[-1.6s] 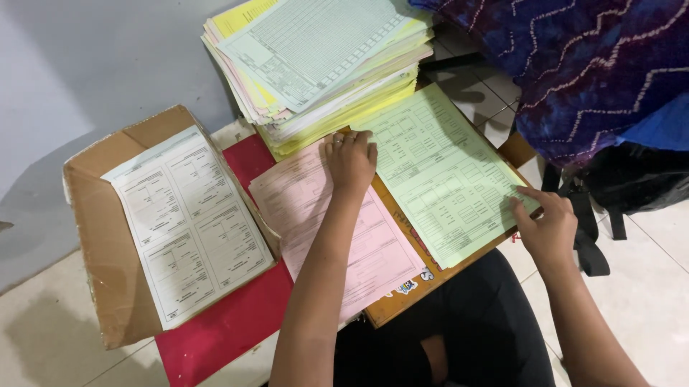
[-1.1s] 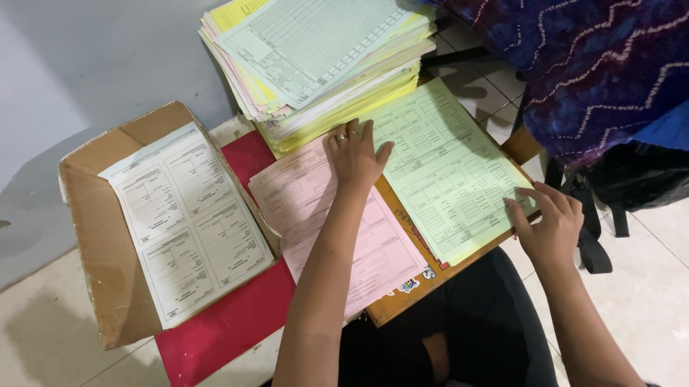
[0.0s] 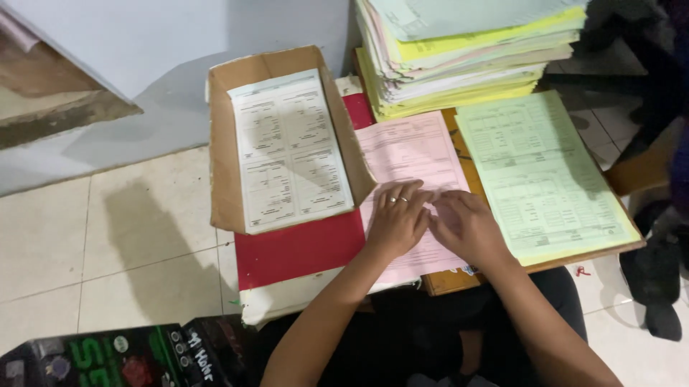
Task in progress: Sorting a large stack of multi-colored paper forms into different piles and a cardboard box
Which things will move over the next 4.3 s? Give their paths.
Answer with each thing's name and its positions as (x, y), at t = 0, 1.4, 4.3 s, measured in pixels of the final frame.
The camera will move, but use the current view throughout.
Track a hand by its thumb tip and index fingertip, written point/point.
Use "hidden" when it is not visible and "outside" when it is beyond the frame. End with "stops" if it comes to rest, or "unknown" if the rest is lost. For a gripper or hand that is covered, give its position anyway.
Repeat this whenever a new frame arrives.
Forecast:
left hand: (426, 213)/(428, 195) (416, 213)/(422, 191) (429, 213)/(422, 182)

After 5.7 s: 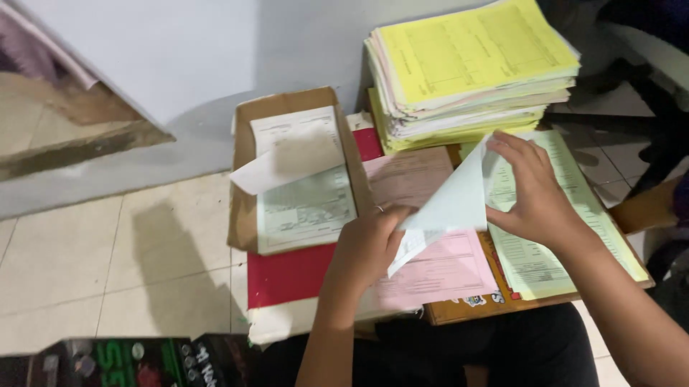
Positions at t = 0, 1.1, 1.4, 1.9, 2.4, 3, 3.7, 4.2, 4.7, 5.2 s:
light blue form sheet: (452, 202) (303, 172) (300, 183) (306, 189) (308, 199) (299, 185) (307, 185) stops
yellow form sheet: (474, 48) (474, 48) (474, 48) (474, 48) (474, 48) (474, 48) (474, 48) (474, 48) (474, 48) (460, 54)
left hand: (396, 230)/(412, 210) (290, 214)/(277, 202) (309, 221)/(283, 200) (318, 215)/(289, 194) (323, 220)/(293, 198) (336, 217)/(323, 197) (345, 213)/(335, 206) (340, 216)/(336, 210) (387, 161)/(388, 148) (430, 111)/(436, 104)
right hand: (477, 204)/(493, 144) (327, 147)/(324, 107) (325, 162)/(319, 140) (302, 150)/(307, 129) (299, 161)/(309, 134) (350, 207)/(351, 160) (509, 334)/(501, 323) (520, 301)/(513, 291) (543, 264)/(544, 260) (534, 267)/(533, 267)

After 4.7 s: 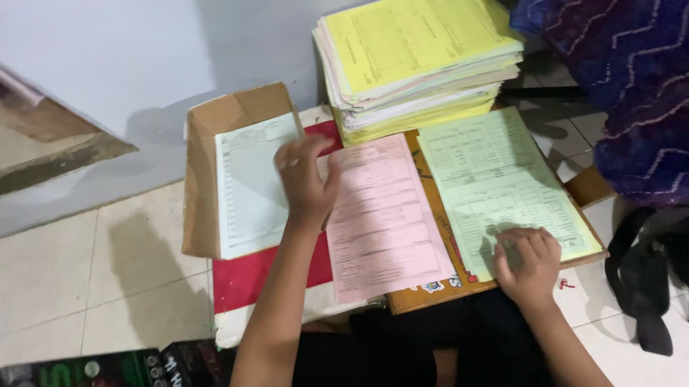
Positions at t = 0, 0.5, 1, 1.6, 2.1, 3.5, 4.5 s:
yellow form sheet: (418, 38) (410, 37) (410, 42) (423, 82) (475, 180) (496, 194) (484, 198)
left hand: (331, 155)/(328, 142) (383, 98)/(388, 91) (384, 97)/(379, 91) (414, 146)/(415, 137) (426, 208)/(425, 216) (433, 251)/(427, 236) (463, 209)/(446, 178)
right hand: (499, 243)/(500, 240) (493, 247)/(493, 246) (495, 247)/(495, 248) (498, 249)/(499, 248) (525, 231)/(534, 219) (538, 162)/(534, 161) (503, 163)/(535, 146)

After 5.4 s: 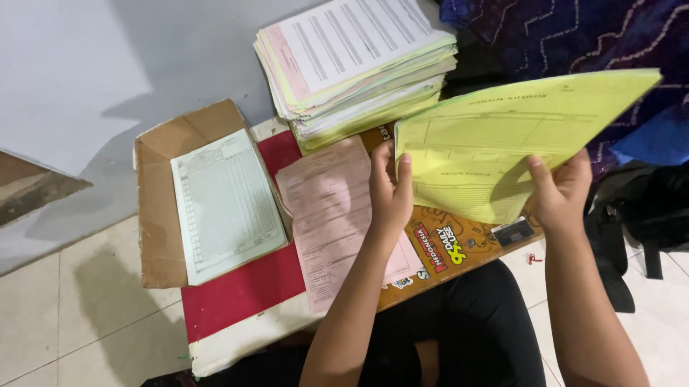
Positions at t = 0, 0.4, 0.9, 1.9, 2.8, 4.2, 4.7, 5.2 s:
yellow form sheet: (495, 145) (492, 135) (454, 172) (453, 185) (447, 177) stops
white printed sheet: (361, 37) (361, 37) (361, 37) (361, 37) (356, 32) (363, 27) (394, 220) (354, 246)
left hand: (406, 157)/(403, 145) (408, 169)/(403, 158) (416, 192)/(397, 167) (420, 204)/(404, 218) (339, 88)/(340, 78) (315, 58)/(319, 50) (338, 228)/(350, 223) (308, 253)/(318, 241)
right hand: (536, 157)/(548, 141) (531, 159)/(545, 138) (486, 149)/(494, 119) (487, 156)/(493, 124) (470, 161)/(473, 145) (471, 162)/(480, 141) (464, 175)/(465, 153) (403, 226)/(403, 206)

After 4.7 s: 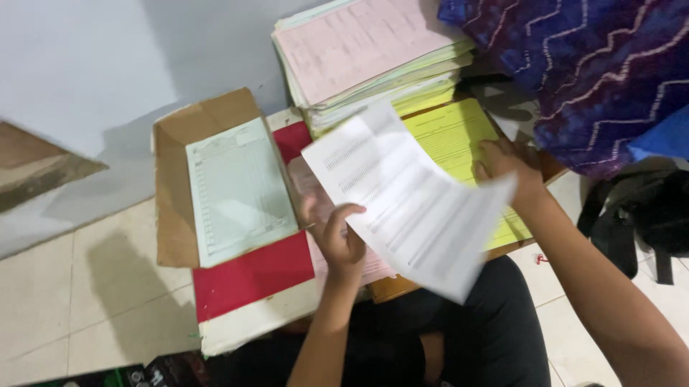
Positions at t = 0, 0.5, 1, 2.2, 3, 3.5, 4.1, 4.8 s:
white printed sheet: (404, 199) (365, 228) (282, 228) (231, 182) stops
pink form sheet: (366, 45) (366, 45) (366, 45) (366, 45) (365, 19) (347, 34) (342, 33) (337, 37)
left hand: (348, 210)/(359, 208) (317, 238)/(327, 225) (236, 229)/(234, 203) (257, 167)/(235, 154) (320, 58)/(323, 43) (335, 80)/(303, 85) (306, 76)/(319, 69) (278, 93)/(288, 87)
right hand: (472, 171)/(475, 149) (411, 215)/(411, 197) (355, 205)/(348, 178) (345, 258)/(344, 233) (345, 256)/(347, 234) (346, 256)/(348, 234) stops

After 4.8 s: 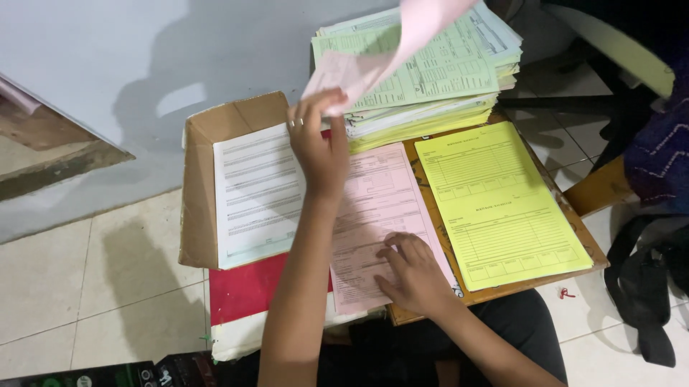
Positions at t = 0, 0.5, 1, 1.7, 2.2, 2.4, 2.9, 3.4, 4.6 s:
pink form sheet: (393, 54) (468, 244) (409, 224) (388, 237) (387, 240) (385, 233) (375, 232) (379, 230) (429, 239)
pile of pink forms: (382, 219) (382, 219) (382, 219) (382, 219) (382, 219) (340, 178) (332, 184) (331, 189) (428, 243)
left hand: (329, 106)/(341, 101) (330, 228)/(326, 244) (318, 233)/(328, 219) (355, 277)/(336, 251) (377, 272)/(338, 244) (377, 270)/(340, 243) (377, 270)/(341, 243) (376, 272)/(342, 245) (369, 221)/(374, 213)
right hand: (376, 277)/(380, 256) (400, 256)/(395, 244) (441, 232)/(439, 227) (407, 227)/(426, 192) (399, 216)/(427, 196) (397, 205)/(412, 202) (378, 213)/(400, 211) (366, 212)/(398, 194) (494, 221)/(463, 229)

